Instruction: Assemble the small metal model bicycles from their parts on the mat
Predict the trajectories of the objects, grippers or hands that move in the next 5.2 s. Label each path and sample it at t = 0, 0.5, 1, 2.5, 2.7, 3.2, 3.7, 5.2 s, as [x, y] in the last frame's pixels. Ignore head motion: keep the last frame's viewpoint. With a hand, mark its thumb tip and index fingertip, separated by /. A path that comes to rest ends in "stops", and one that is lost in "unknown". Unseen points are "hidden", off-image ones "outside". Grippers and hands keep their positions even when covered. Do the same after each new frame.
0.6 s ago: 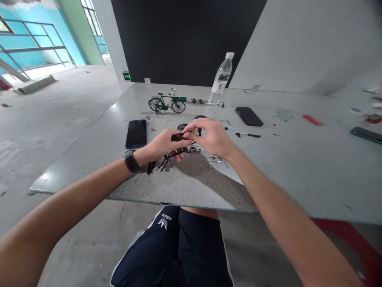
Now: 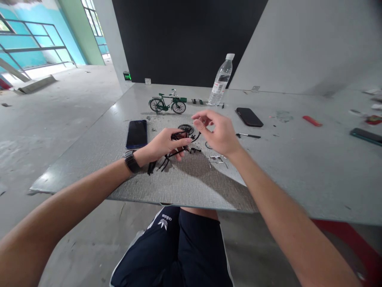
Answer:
small black screwdriver: [249, 136] [249, 136] hidden [225, 138] stops
right hand: [194, 119]/[192, 120] [237, 118]/[236, 119] unknown

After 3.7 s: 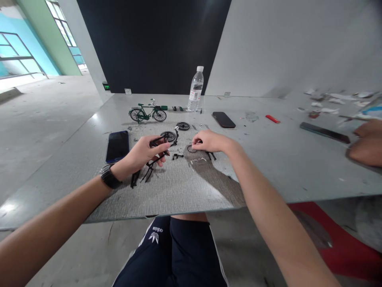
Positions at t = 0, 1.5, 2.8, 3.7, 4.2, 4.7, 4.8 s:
right hand: [191, 148]/[197, 151] [193, 149]/[195, 151] [196, 144]/[193, 144] unknown

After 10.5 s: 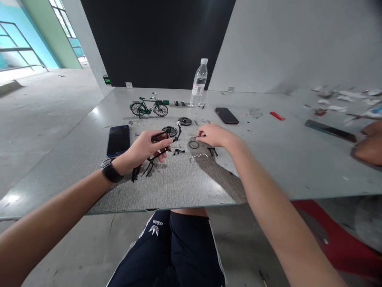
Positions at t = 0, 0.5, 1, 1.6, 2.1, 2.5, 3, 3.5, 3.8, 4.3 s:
dark model bicycle frame: [160, 144] [160, 144] [160, 144] [160, 144] [160, 144] [160, 144] [158, 143] [157, 135] stops
small black screwdriver: [202, 136] [206, 128] hidden hidden hidden hidden hidden hidden hidden hidden
left hand: [174, 140]/[170, 146] [174, 140]/[170, 145] [174, 140]/[171, 144] [174, 140]/[171, 144] [174, 140]/[171, 145] [174, 140]/[170, 144] [173, 139]/[169, 143] [166, 130]/[163, 132] [168, 131]/[164, 134] [170, 132]/[164, 135]
right hand: [196, 139]/[198, 139] [200, 131]/[201, 135] [200, 137]/[198, 138] [200, 137]/[198, 139] [197, 137]/[195, 138] [195, 139]/[194, 139] [193, 136]/[191, 139] [185, 127]/[184, 128] [205, 132]/[202, 134] [199, 141]/[197, 143]

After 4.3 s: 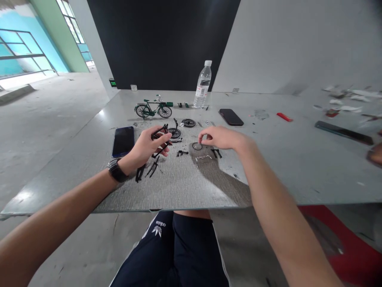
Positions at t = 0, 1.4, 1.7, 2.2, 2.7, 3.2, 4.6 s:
right hand: [202, 143]/[201, 145] [195, 142]/[199, 142] [198, 143]/[201, 144] [197, 144]/[204, 146] stops

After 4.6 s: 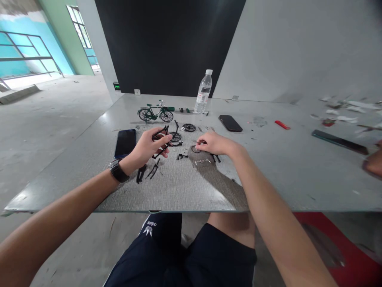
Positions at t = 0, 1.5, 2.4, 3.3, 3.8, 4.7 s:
small black screwdriver: [202, 143] [180, 144] [180, 146] [186, 145] [183, 149] [181, 149]
left hand: [174, 136]/[169, 138] [168, 129]/[163, 133] stops
right hand: [194, 148]/[201, 151] [179, 146]/[178, 149] [178, 150]/[178, 152] [180, 146]/[179, 149] [180, 150]/[176, 154] [180, 150]/[176, 154]

